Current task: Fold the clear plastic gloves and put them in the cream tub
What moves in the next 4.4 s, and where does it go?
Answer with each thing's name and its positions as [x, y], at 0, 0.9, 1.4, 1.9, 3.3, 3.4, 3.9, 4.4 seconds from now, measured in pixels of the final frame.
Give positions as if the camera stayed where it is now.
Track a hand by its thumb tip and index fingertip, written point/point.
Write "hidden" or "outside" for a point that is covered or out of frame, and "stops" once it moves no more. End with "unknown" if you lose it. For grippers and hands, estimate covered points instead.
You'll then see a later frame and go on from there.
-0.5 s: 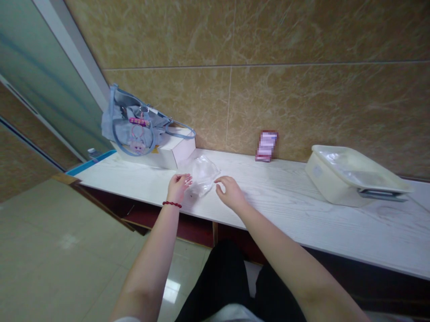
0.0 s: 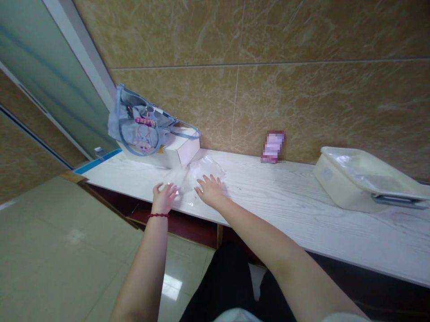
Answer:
clear plastic glove: [188, 186] [179, 186] [162, 187] [201, 155] [289, 160] [287, 171] [284, 185] [275, 185]
left hand: [171, 184]/[164, 180] [166, 187]/[167, 180] [148, 184]/[148, 173] unknown
right hand: [198, 186]/[200, 179] [206, 183]/[209, 177] [207, 180]/[210, 175] [213, 170]/[212, 151] [301, 159]/[304, 159] [301, 169]/[301, 168] [294, 206]/[292, 204] [294, 206]/[293, 204]

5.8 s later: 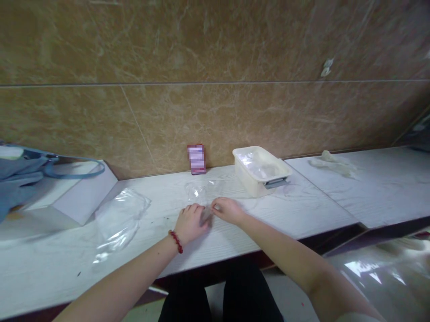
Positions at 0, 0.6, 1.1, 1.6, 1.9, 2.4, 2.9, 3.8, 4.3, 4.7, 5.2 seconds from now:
clear plastic glove: [204, 199] [196, 160] [198, 169] [204, 202] [201, 207] [195, 207] [195, 206] [198, 208] [198, 209] [199, 209] [203, 208]
left hand: [208, 220]/[205, 211] [183, 156]/[184, 155] [182, 166]/[184, 165] [192, 223]/[195, 220] [186, 215]/[186, 209] unknown
right hand: [212, 209]/[211, 208] [205, 153]/[205, 153] [211, 166]/[210, 165] [215, 217]/[214, 217] [215, 230]/[214, 225] [201, 211]/[198, 208] [191, 210]/[186, 204] [197, 205]/[192, 206] [203, 201]/[199, 205] [209, 198]/[204, 203] [224, 187]/[230, 185]

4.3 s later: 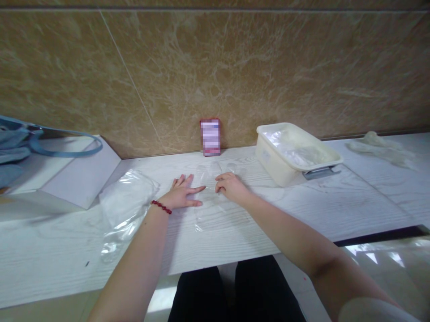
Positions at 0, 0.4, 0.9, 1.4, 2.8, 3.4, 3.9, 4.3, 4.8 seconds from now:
clear plastic glove: [215, 197] [217, 197] [220, 196] [221, 195] [220, 197] [222, 196] stops
left hand: [201, 204]/[202, 188] [198, 206]/[201, 187] [198, 202]/[201, 186] [199, 199]/[201, 183] [209, 198]/[210, 185] [219, 191]/[220, 184] [237, 199]/[231, 184] [235, 200]/[228, 185] [232, 201]/[225, 183]
right hand: [220, 188]/[216, 193] [227, 185]/[222, 190] [245, 172]/[251, 169] [244, 170]/[243, 171] [243, 171]/[243, 171] [241, 184]/[234, 172] [243, 177]/[236, 176] [242, 185]/[236, 181] [241, 185]/[236, 180]

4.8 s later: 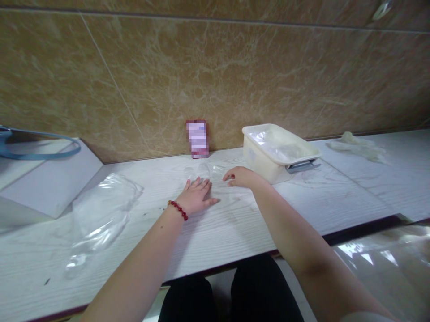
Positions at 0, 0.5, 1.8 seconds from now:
left hand: [218, 200]/[212, 183] [222, 203]/[217, 185] [183, 217]/[187, 213]
right hand: [228, 184]/[223, 180] [218, 166]/[221, 172] [228, 172]/[223, 173]

